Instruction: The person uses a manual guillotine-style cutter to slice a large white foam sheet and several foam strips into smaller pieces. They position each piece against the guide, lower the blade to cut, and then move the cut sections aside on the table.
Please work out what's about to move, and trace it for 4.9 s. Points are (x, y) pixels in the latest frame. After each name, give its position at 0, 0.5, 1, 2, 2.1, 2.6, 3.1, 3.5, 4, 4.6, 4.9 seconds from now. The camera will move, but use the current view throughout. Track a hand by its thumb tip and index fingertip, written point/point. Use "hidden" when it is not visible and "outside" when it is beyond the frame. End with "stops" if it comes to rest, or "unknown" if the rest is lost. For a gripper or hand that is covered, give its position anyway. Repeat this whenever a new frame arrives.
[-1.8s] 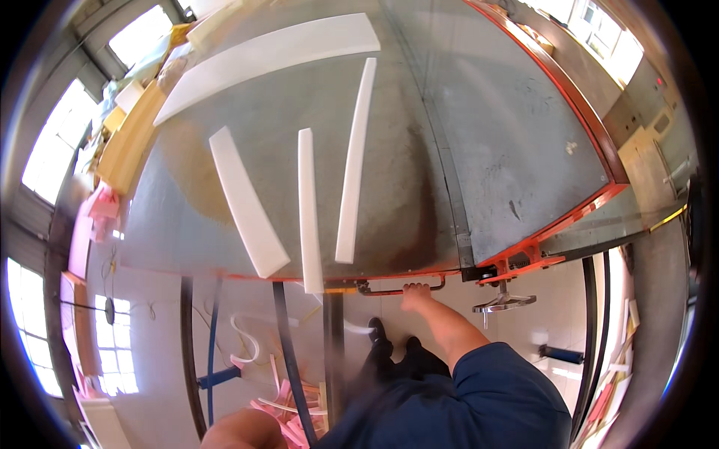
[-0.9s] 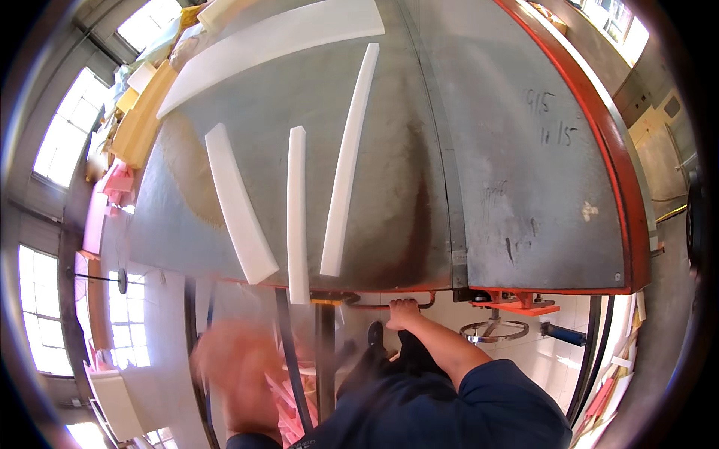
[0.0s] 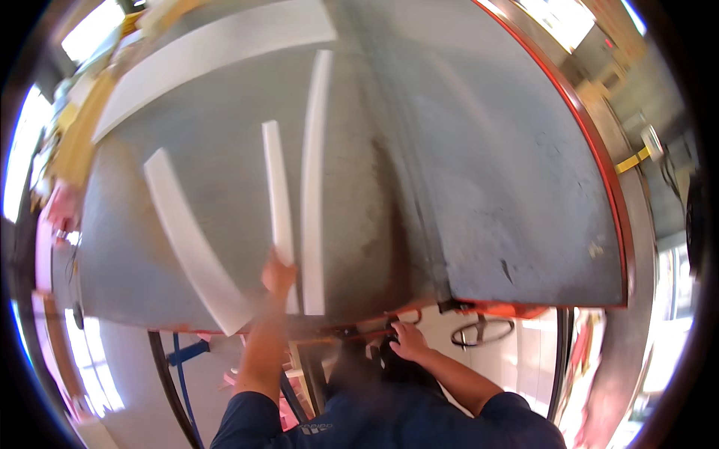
long narrow white foam strip: (312, 180) (330, 181) (304, 199) (286, 195) stops
short narrow white foam strip: (280, 213) (303, 210) (277, 232) (280, 242) (280, 242) (280, 242) (280, 242) (280, 242) (280, 242) (266, 232) (265, 216)
metal handwheel: (483, 332) (483, 332) (483, 332) (483, 332) (483, 332) (498, 326) (498, 327) (503, 325) stops
grey guide fence with red rim: (511, 168) (540, 219) (524, 227) (561, 229) (567, 231) (571, 233) (569, 231) (564, 229) (555, 214) (563, 225) (563, 225)
left hand: (293, 265)/(272, 248) (330, 272)/(290, 251) (304, 285)/(260, 273) (343, 302)/(321, 290) (383, 310)/(368, 294) (508, 336)/(498, 337) (516, 330)/(502, 338) (516, 331)/(501, 339) (516, 335)/(507, 340) (284, 264)/(263, 268) (282, 241)/(254, 246)
right hand: (390, 343)/(393, 325) (535, 323)/(536, 321) (528, 296)/(529, 294) (507, 318)/(510, 321) (513, 313)/(515, 321) (519, 309)/(516, 319) (519, 303)/(515, 312) (512, 281)/(512, 287) (518, 271)/(515, 276) (558, 301)/(550, 306) (517, 347)/(513, 351)

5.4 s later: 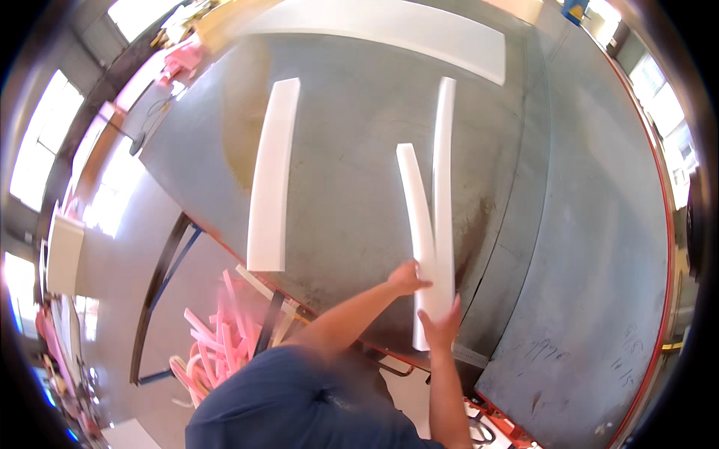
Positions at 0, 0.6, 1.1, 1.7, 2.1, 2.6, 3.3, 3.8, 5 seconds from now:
long narrow white foam strip: (444, 208) (457, 190) (388, 218) (396, 278) (401, 275) (408, 277) (413, 278) (417, 284) (420, 283)
short narrow white foam strip: (422, 241) (445, 247) (384, 282) (424, 321) (427, 319) (432, 320) (436, 320) (440, 323) (445, 326)
wide white foam strip: (271, 174) (273, 149) (264, 138) stops
left hand: (430, 286)/(415, 265) (269, 223)/(235, 211) (348, 242)/(361, 203) (347, 283)/(374, 250) (370, 290)/(403, 268) (376, 291)/(409, 266) (415, 303)/(432, 275) (413, 319)/(445, 285) (413, 313)/(448, 290)
right hand: (421, 313)/(458, 297) (439, 292)/(474, 269) (420, 336)/(426, 300) (430, 324)/(436, 295) (434, 323)/(442, 297) (445, 327)/(458, 317) (460, 333)/(449, 334) (466, 335)/(456, 336) (461, 330)/(479, 311)

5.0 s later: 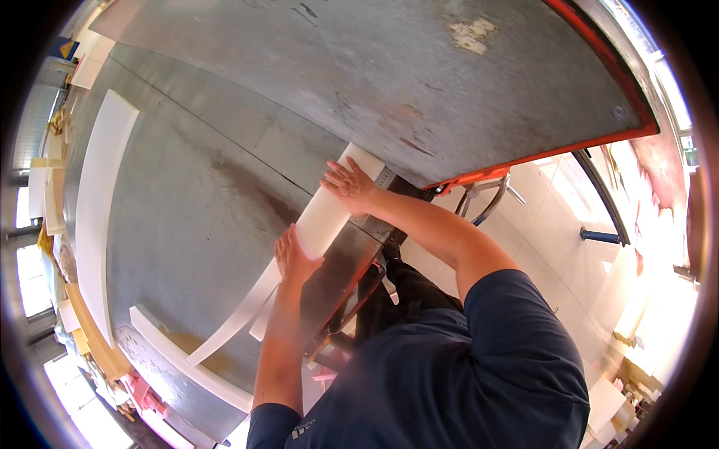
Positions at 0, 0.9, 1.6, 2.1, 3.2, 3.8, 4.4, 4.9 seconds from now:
long narrow white foam strip: (289, 247) (277, 272) (287, 253) (281, 270) (277, 271) (277, 260) stops
grey metal sliding table: (197, 213) (197, 213) (197, 213) (197, 213) (197, 213) (182, 205) (185, 218) (174, 200)
right hand: (345, 203)/(324, 180) (360, 179)/(339, 168) (362, 187)/(342, 171) (368, 188)/(346, 172) (369, 186)/(349, 172) (362, 181)/(344, 167) (361, 185)/(344, 170) (363, 188)/(346, 171)

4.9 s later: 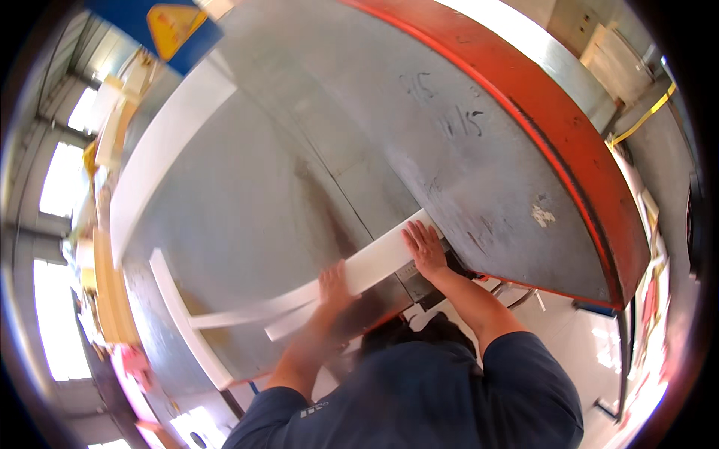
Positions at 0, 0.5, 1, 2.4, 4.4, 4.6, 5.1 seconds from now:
long narrow white foam strip: (318, 286) (316, 288) (300, 286) (295, 290) (276, 333) (288, 313) (317, 286)
short narrow white foam strip: (354, 281) (351, 280) (351, 280) (343, 286) (333, 335) (330, 312) (356, 284)
grey metal sliding table: (247, 202) (246, 203) (247, 236) (256, 247) (223, 263) (230, 240) (265, 217)
left hand: (359, 298)/(341, 262) (355, 295)/(339, 260) (371, 287)/(352, 253) (368, 285)/(350, 251) (360, 311)/(356, 292) (367, 294)/(360, 269) (383, 283)/(361, 242)
right hand: (415, 249)/(405, 230) (413, 246)/(401, 231) (436, 232)/(414, 221) (439, 233)/(418, 219) (288, 274)/(263, 256) (344, 277)/(317, 252) (394, 258)/(375, 237)

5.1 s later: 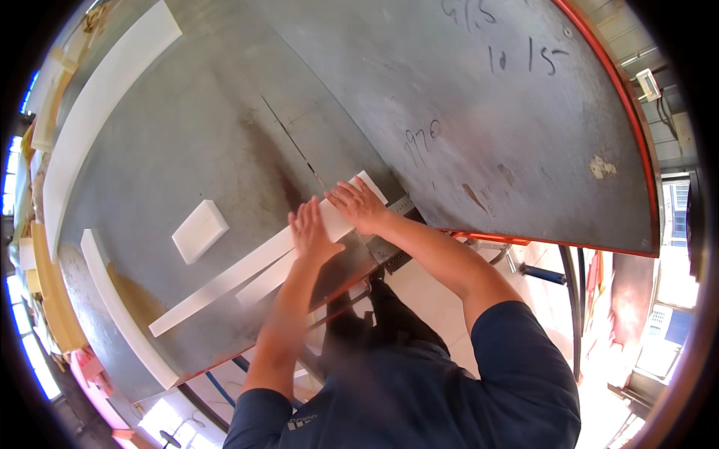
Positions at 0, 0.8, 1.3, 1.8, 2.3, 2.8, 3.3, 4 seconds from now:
long narrow white foam strip: (264, 255) (286, 239) (288, 237) (283, 237) (272, 244) (279, 242) (274, 239) (267, 256)
short narrow white foam strip: (309, 249) (331, 232) (334, 228) (328, 228) (325, 233) stops
grey metal sliding table: (202, 180) (202, 180) (202, 180) (202, 180) (202, 180) (202, 180) (194, 173) (166, 184)
left hand: (340, 246)/(314, 199) (283, 278)/(263, 240) (278, 239)/(271, 232) (278, 233)/(279, 231) (292, 273)/(266, 232) (292, 267)/(272, 233) (290, 268)/(267, 232) (302, 266)/(274, 233)
right hand: (350, 217)/(329, 193) (364, 203)/(347, 182) (369, 219)/(353, 196) (369, 210)/(349, 184) (374, 201)/(351, 178) (376, 200)/(356, 179) (370, 202)/(353, 178) (385, 203)/(360, 176)

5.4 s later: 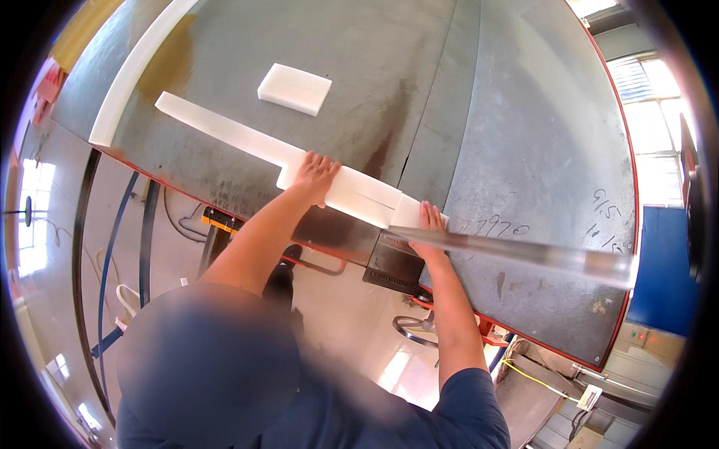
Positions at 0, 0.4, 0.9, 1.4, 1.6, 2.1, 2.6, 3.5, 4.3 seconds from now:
long narrow white foam strip: (298, 157) (297, 161) (282, 157) (245, 180) (250, 177) (243, 180) (327, 165) (335, 176) (330, 176)
short narrow white foam strip: (357, 205) (357, 209) (342, 201) (310, 235) (317, 236) (317, 237) (378, 209) (387, 221) (385, 219)
small white foam block pair: (416, 218) (415, 221) (416, 221) (395, 205) (333, 104) (302, 82) stops
grey metal sliding table: (303, 73) (305, 72) (308, 64) (282, 56) (278, 55) (279, 45) (339, 63) stops
left hand: (321, 205)/(337, 163) (322, 207)/(337, 167) (320, 207)/(333, 164) (299, 226)/(311, 199) (307, 222)/(320, 197) (305, 226)/(320, 203) (362, 215)/(381, 177) (345, 219)/(368, 172) (333, 212)/(350, 168)
right hand: (411, 235)/(424, 202) (411, 242)/(426, 208) (412, 239)/(424, 206) (398, 232)/(419, 197) (341, 132)/(354, 90) (301, 126)/(309, 79) (376, 219)/(390, 182) (391, 234)/(408, 201) (408, 235)/(418, 207)

